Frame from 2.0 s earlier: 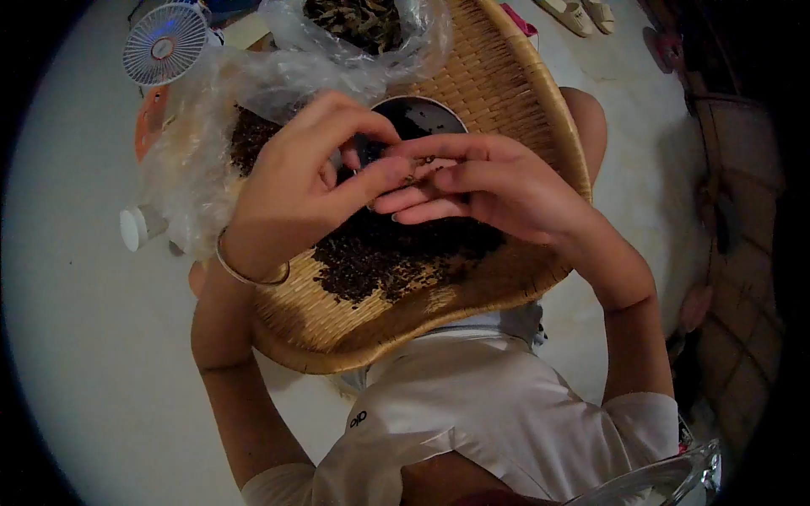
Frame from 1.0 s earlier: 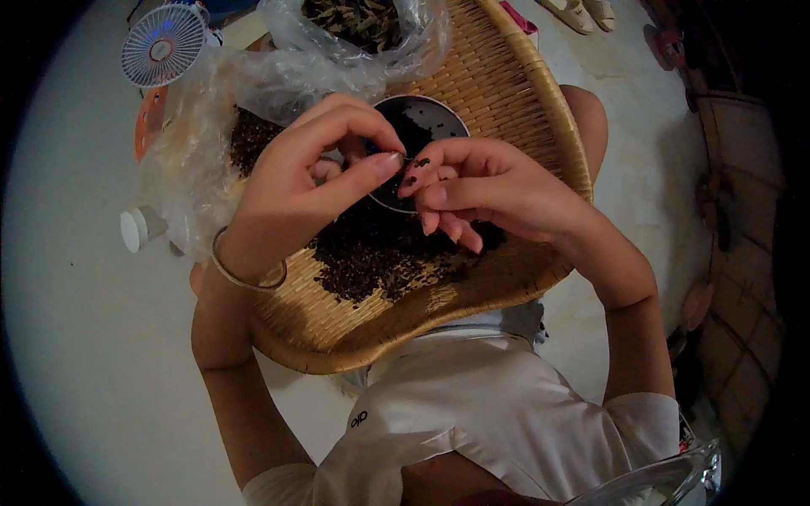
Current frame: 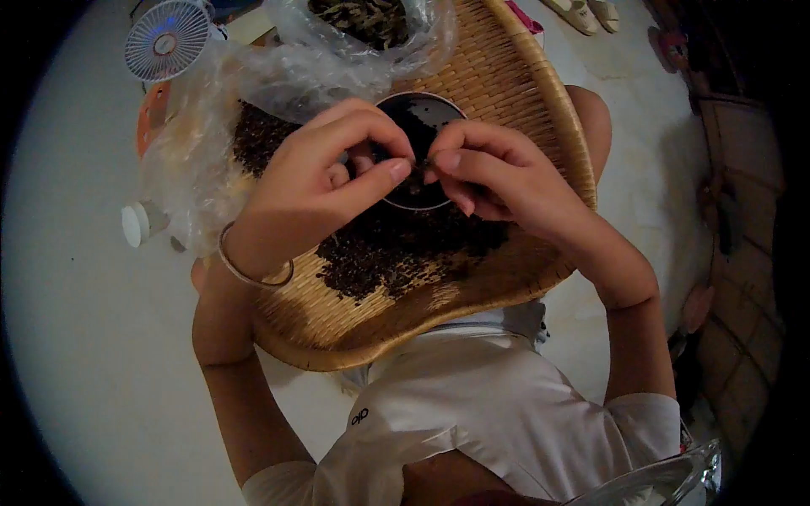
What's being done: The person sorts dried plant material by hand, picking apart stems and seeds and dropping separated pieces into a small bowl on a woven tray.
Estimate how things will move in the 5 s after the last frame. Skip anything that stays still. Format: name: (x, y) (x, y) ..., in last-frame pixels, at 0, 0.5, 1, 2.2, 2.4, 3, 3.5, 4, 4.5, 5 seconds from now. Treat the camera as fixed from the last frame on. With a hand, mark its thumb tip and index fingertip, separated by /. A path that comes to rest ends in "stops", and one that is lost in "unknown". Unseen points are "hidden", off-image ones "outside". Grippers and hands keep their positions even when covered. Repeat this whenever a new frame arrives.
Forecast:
small dried seed sprig: (419, 170) (417, 174) (411, 174) (452, 172) (446, 164) (433, 148) (426, 148) (422, 148) (420, 148) (413, 148)
left hand: (392, 173)/(390, 159) (394, 175)/(391, 164) (381, 171)/(379, 160) (416, 179)/(431, 149) (412, 165)/(419, 144) (398, 160)/(395, 144) (385, 162)/(385, 148) (386, 160)/(386, 150) (396, 161)/(386, 149) (387, 162)/(381, 150)
right hand: (447, 159)/(435, 177) (437, 164)/(435, 182) (438, 170)/(434, 184) (490, 84)/(412, 123) (477, 85)/(400, 124) (463, 119)/(417, 140) (442, 160)/(406, 145) (442, 148)/(401, 136) (433, 162)/(399, 136) (432, 160)/(397, 137)

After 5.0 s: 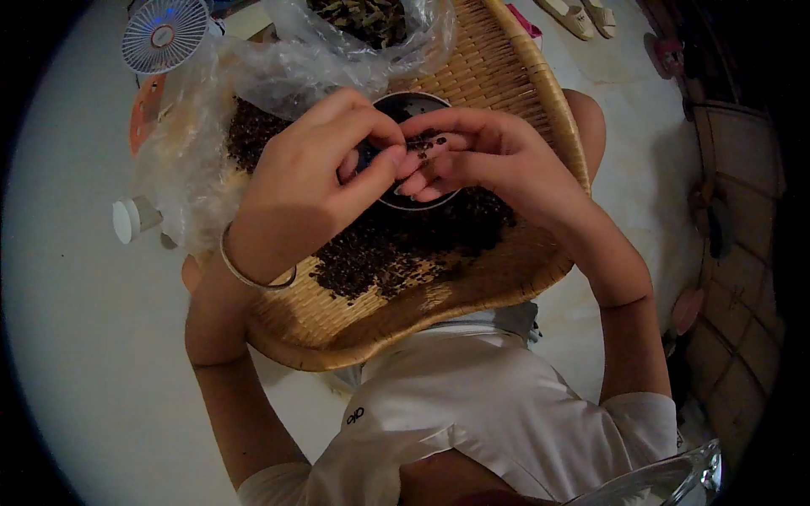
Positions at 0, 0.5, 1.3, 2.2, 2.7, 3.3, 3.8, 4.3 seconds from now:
right hand: (439, 157)/(403, 132) (452, 130)/(408, 126) (448, 134)/(409, 137) (442, 142)/(409, 135) (438, 151)/(410, 142) (439, 148)/(407, 141) (437, 150)/(408, 143) (439, 151)/(415, 146)

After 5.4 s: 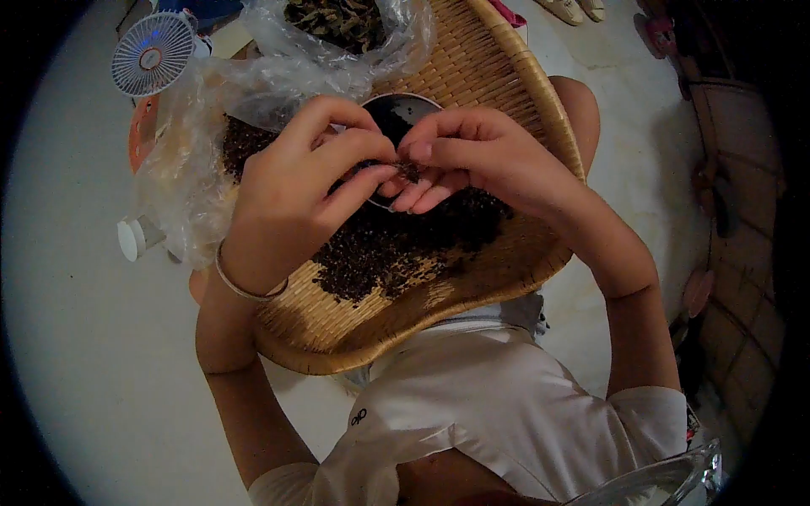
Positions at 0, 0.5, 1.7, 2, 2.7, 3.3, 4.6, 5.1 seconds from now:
small dried seed sprig: (408, 170) (409, 181) (395, 144) (400, 151) (404, 160) (407, 170) (396, 161) (392, 160)
left hand: (371, 172)/(377, 156) (367, 182)/(384, 164) (378, 150)/(379, 143) (376, 162)/(377, 151) (386, 168)/(382, 162) (389, 168)/(388, 172) (378, 163)/(380, 164) (373, 158)/(377, 163)
right hand: (423, 144)/(402, 156) (419, 159)/(401, 171) (423, 170)/(402, 152) (427, 164)/(409, 158) (431, 160)/(408, 146) (431, 173)/(411, 159) (428, 151)/(405, 151) (425, 150)/(400, 154)

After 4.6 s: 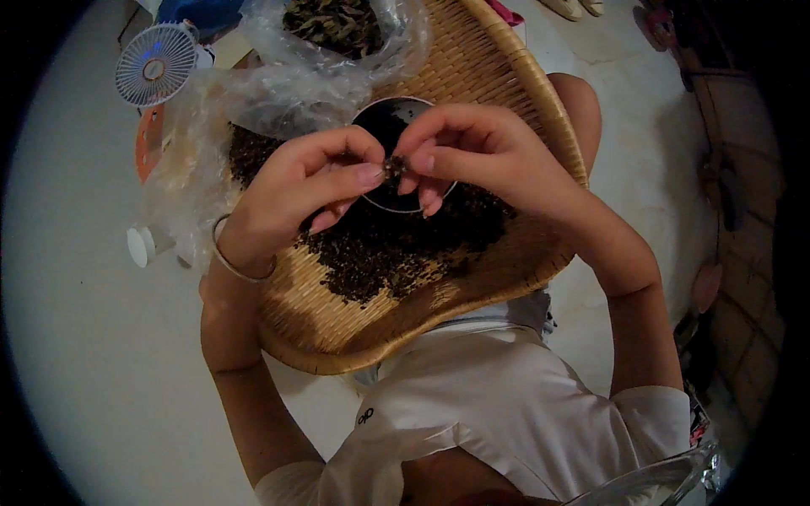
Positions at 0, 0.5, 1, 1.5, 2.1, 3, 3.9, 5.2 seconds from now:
small dried seed sprig: (394, 167) (389, 166) (390, 164) (382, 148) (403, 146) (377, 142) hidden hidden
left hand: (376, 169)/(378, 170) (371, 165)/(376, 169) (371, 164)/(376, 169) (367, 160)/(362, 149) (365, 170)/(370, 127) (350, 138)/(372, 145) (214, 199)/(217, 175) (322, 316)/(326, 302)
right hand: (423, 157)/(401, 157) (420, 156)/(397, 159) (418, 154)/(396, 157) (420, 108)/(384, 137) (437, 89)/(379, 132) (419, 153)/(388, 143) (493, 329)/(475, 311) (409, 334)/(380, 295)

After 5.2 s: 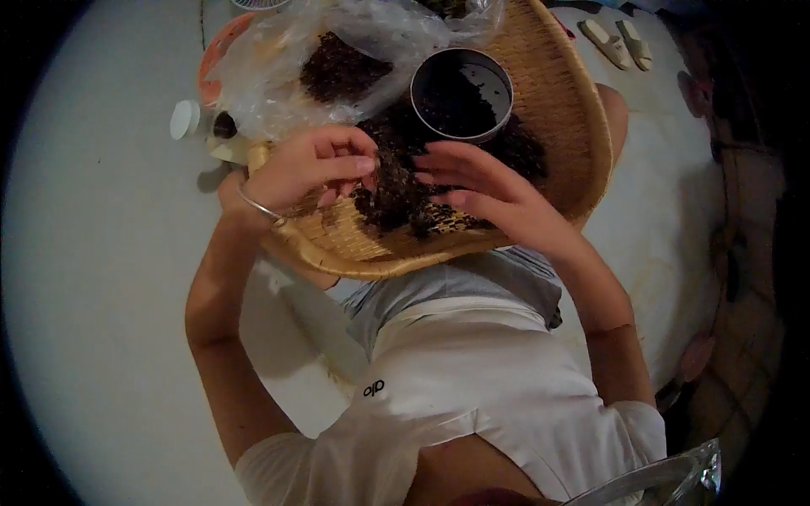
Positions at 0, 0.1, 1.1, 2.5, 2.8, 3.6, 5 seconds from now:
dried stem cluster with dark seeds: (390, 177) (399, 190) (412, 178) (376, 187) (377, 187) (371, 191) (455, 16)
left hand: (371, 159)/(374, 161) (383, 177)/(385, 175) (387, 202)/(386, 188) (347, 186)/(348, 178) (362, 193)/(353, 168) (357, 191)/(350, 165) (444, 21)/(434, 7)
right hand: (453, 196)/(432, 158) (415, 202)/(391, 160) (430, 160)/(418, 144) (387, 198)/(377, 170) (389, 199)/(381, 179) (422, 190)/(411, 191) (475, 32)/(464, 35)

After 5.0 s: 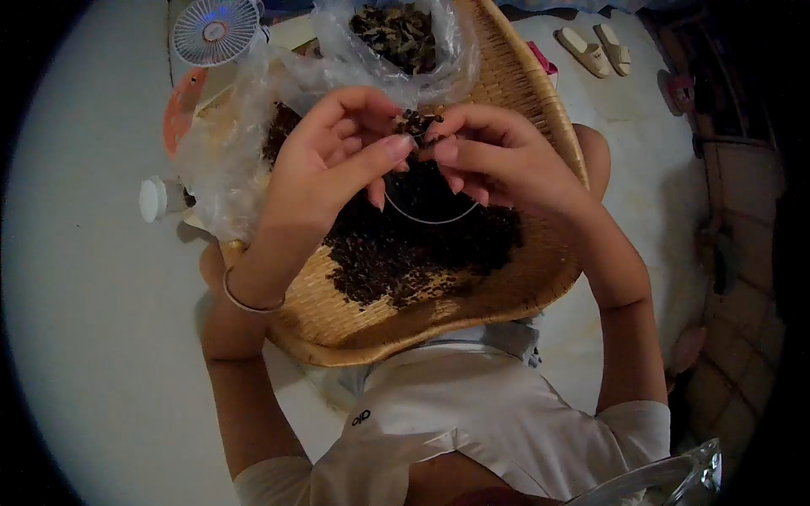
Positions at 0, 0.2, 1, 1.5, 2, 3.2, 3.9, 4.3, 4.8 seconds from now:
dried stem cluster with dark seeds: (415, 125) (412, 125) (420, 122) (422, 124) (420, 124) (420, 130) (424, 138) (425, 139) (428, 144)
left hand: (401, 144)/(390, 108) (400, 140)/(392, 107) (406, 138)/(398, 106) (407, 141)/(401, 110) (406, 140)/(398, 108) (409, 145)/(397, 109) (415, 159)/(408, 120) (416, 158)/(407, 122) (421, 165)/(415, 131)
right hand: (440, 150)/(427, 147) (442, 154)/(426, 150) (438, 156)/(423, 152) (443, 157)/(425, 158) (440, 152)/(430, 145) (461, 130)/(444, 128) (451, 150)/(441, 141) stops

